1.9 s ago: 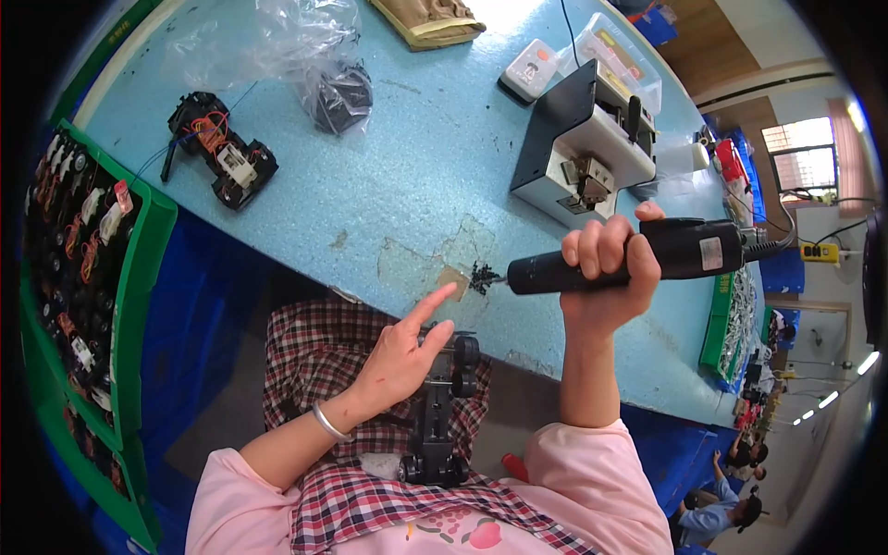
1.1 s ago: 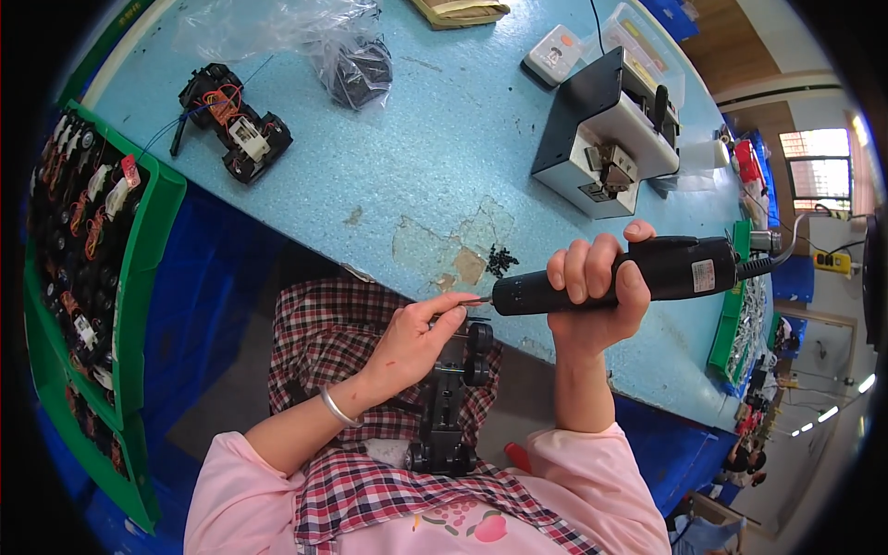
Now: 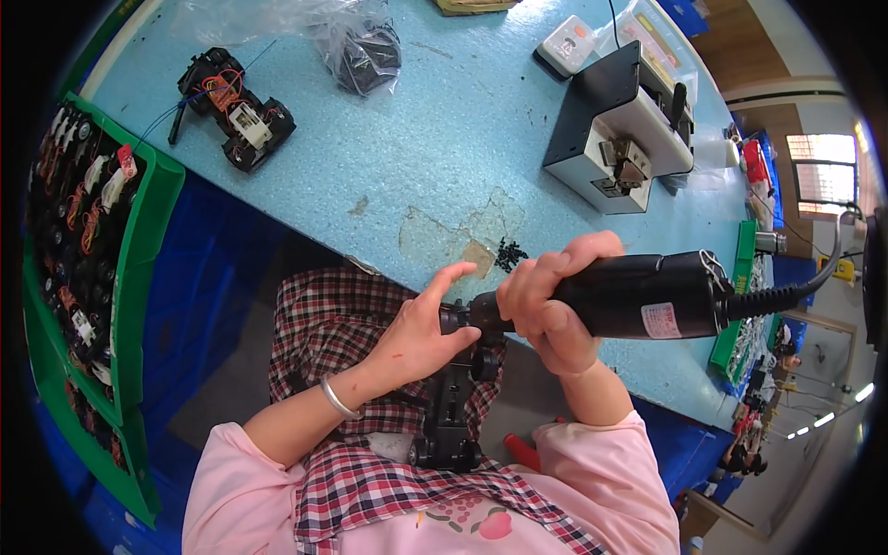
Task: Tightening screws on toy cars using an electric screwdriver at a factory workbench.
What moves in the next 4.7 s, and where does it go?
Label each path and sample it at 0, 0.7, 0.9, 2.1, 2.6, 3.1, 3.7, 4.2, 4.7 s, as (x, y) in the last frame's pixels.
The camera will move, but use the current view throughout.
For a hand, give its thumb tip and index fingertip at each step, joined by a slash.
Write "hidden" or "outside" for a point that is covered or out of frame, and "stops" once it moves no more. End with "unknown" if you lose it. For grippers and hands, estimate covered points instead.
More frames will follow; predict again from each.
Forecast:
black electric screwdriver: (608, 298) (593, 322) (698, 346) hidden hidden hidden hidden (627, 315) (705, 292)
black toy car chassis: (451, 390) (455, 388) (466, 373) (49, 373) (57, 380) stops
black toy car chassis: hidden hidden hidden (50, 189) (50, 189) (50, 189) hidden hidden (84, 415)
left hand: (474, 332)/(470, 262) (479, 330)/(476, 262) (481, 324)/(479, 277) (69, 406)/(62, 390) unknown
right hand: (544, 316)/(569, 261) (498, 325)/(542, 283) (733, 363)/(734, 340) (662, 267)/(657, 274) (657, 275)/(653, 287) (653, 288)/(647, 299) (645, 280)/(639, 297) (656, 288)/(653, 283) (715, 276)/(724, 247)

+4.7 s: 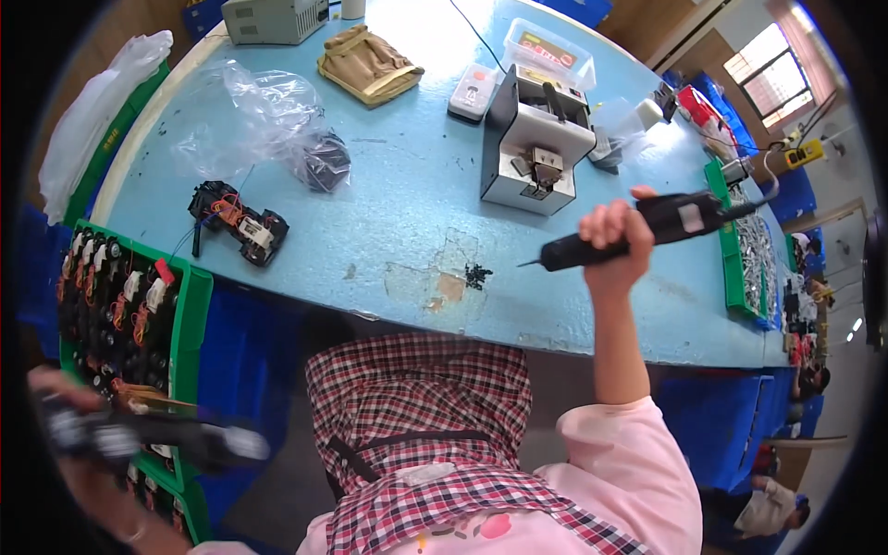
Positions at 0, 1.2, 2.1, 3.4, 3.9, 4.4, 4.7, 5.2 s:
black electric screwdriver: (634, 230) (565, 216) (566, 246) (581, 239) (580, 245) (586, 251) (562, 259) (539, 264)
black toy car chassis: (155, 436) (451, 393) (459, 405) (451, 405) (456, 406) (458, 402) stops
left hand: (117, 399)/(120, 352) (448, 318)/(441, 276) (455, 324)/(462, 316) (456, 329)/(463, 319) (461, 333)/(467, 325) (465, 355)/(463, 307) (470, 352)/(457, 298) (469, 352)/(458, 299)
right hand: (635, 213)/(633, 187) (579, 190)/(567, 171) (574, 231)/(564, 200) (598, 229)/(581, 192) (594, 239)/(580, 202) (593, 252)/(579, 210) (542, 271)/(540, 231) (511, 286)/(518, 243)

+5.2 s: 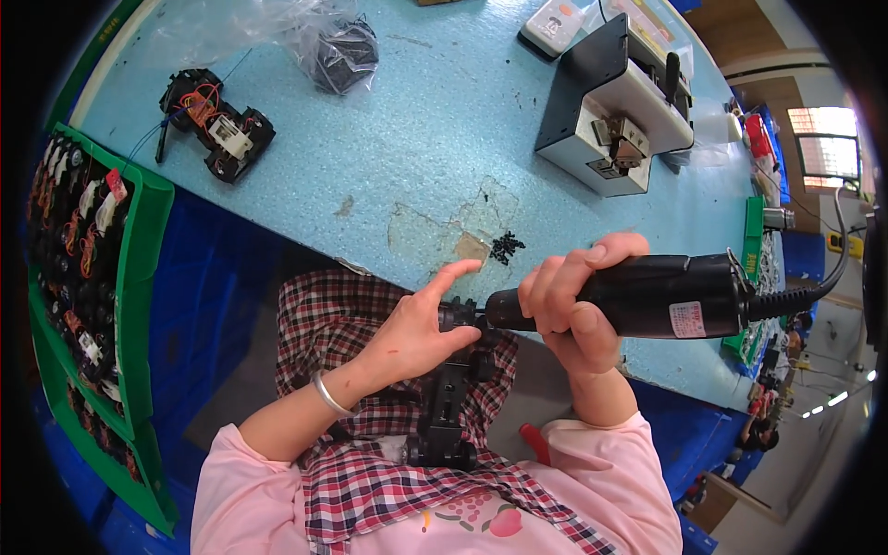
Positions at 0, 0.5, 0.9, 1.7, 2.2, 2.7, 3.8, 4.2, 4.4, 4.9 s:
black electric screwdriver: (622, 298) (627, 299) (636, 300) (640, 290) (639, 292) (618, 289) (692, 242) (639, 173) (628, 165) (649, 263)
left hand: (470, 334)/(472, 265) (476, 328)/(477, 295) (474, 315)/(475, 308) (475, 313)/(477, 311) (475, 329)/(478, 294) (473, 330)/(474, 285) (468, 332)/(472, 299) (475, 315)/(477, 287) (475, 305)/(475, 289) (475, 300)/(474, 260)
right hand: (578, 318)/(597, 251) (606, 314)/(623, 250) (627, 316)/(638, 248) (651, 302)/(652, 237) (644, 306)/(650, 238) (587, 305)/(598, 241) (721, 229)/(727, 190) (637, 142)/(644, 119) (629, 138)/(636, 115) (675, 251)/(680, 204)

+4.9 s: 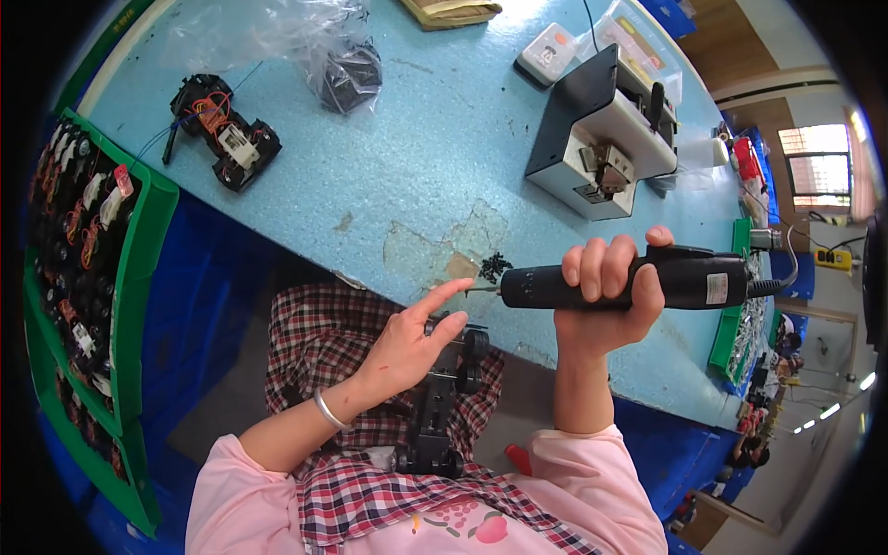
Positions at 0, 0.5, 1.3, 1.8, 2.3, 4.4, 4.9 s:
black electric screwdriver: (627, 282) (612, 295) (601, 320) (580, 316) (555, 323) hidden (659, 352)
black toy car chassis: (438, 400) (437, 402) (436, 400) (434, 402) (433, 397) (44, 359) (45, 361)
left hand: (464, 318)/(463, 280) (456, 320)/(468, 318) (459, 347)/(459, 291) (461, 346)/(461, 289) (463, 342)/(463, 286) (51, 329)/(42, 341) (56, 373)/(42, 338)
right hand: (652, 270)/(657, 227) (634, 289)/(638, 244) (587, 334)/(601, 274) (543, 327)/(561, 270) (468, 333)/(511, 294) (655, 231)/(659, 222) (684, 334)/(683, 330)

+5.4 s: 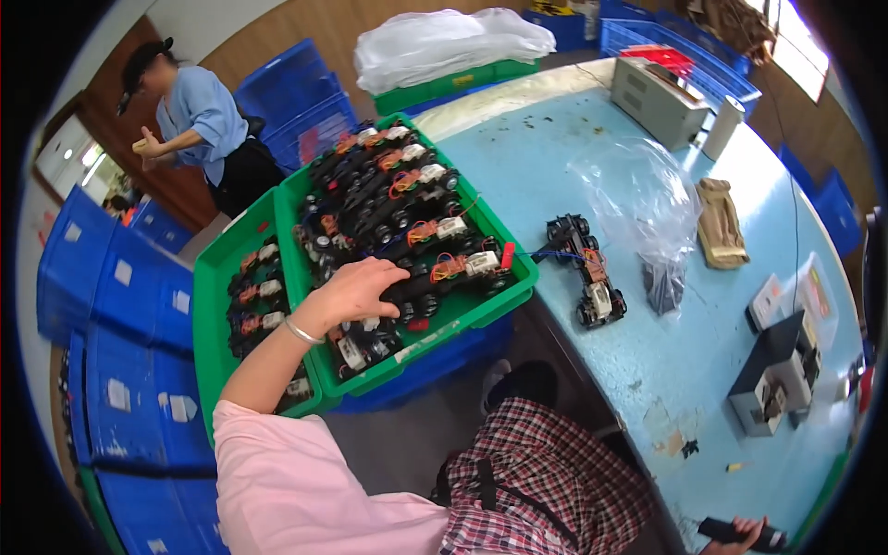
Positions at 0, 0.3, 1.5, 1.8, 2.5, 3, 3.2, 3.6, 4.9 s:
black electric screwdriver: (740, 534) (741, 538) (746, 550) (769, 513) (758, 460) (766, 460) (766, 461) (763, 463) (764, 473)
black toy car chassis: (323, 240) (323, 240) (375, 259) (407, 270) (589, 519) (596, 519) (599, 517) (605, 516) (607, 521)
left hand: (391, 313)/(402, 273) (323, 288)/(333, 268) unknown
right hand: (763, 521)/(750, 527) (771, 508)/(760, 513) (758, 539)/(767, 529) (782, 503)/(792, 491) (757, 447)/(767, 431) (774, 447)/(782, 430) (779, 448)/(786, 432) (781, 455)/(786, 436) (773, 470)/(784, 445)

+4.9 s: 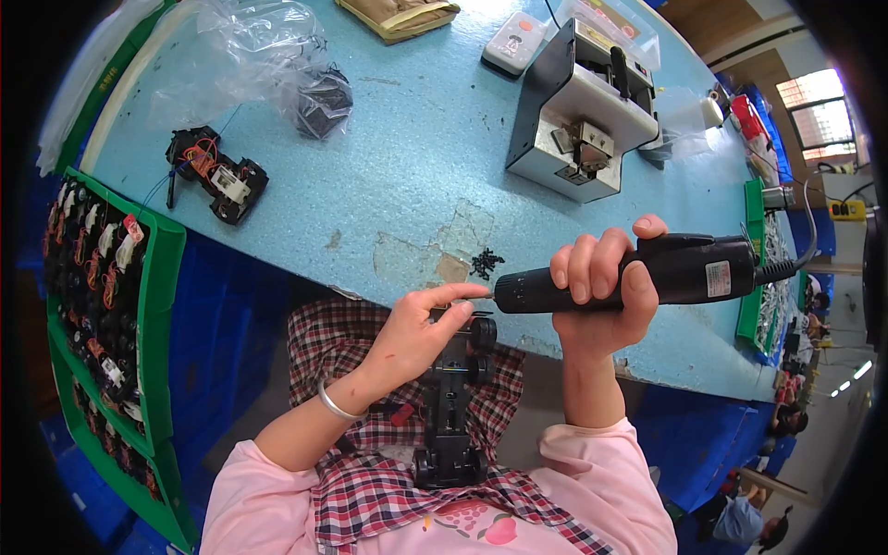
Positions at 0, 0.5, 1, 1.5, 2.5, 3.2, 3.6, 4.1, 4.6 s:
black electric screwdriver: (627, 277) (605, 291) (565, 317) (563, 332) (610, 259) (615, 272) (606, 279) (612, 290) (569, 275)
left hand: (468, 313)/(476, 296) (458, 345)/(454, 263) (461, 344)/(453, 263) (464, 346)/(457, 266) (457, 324)/(456, 277) (462, 311)/(475, 286) (458, 313)/(472, 285) (465, 338)/(456, 272) (459, 341)/(439, 261)
right hand: (643, 266)/(642, 216) (605, 295)/(602, 239) (506, 332)/(534, 283) (488, 344)/(525, 300) (624, 240)/(629, 201) (652, 257)/(647, 212) (641, 272)/(637, 218) (634, 288)/(640, 229) (529, 292)/(543, 232)

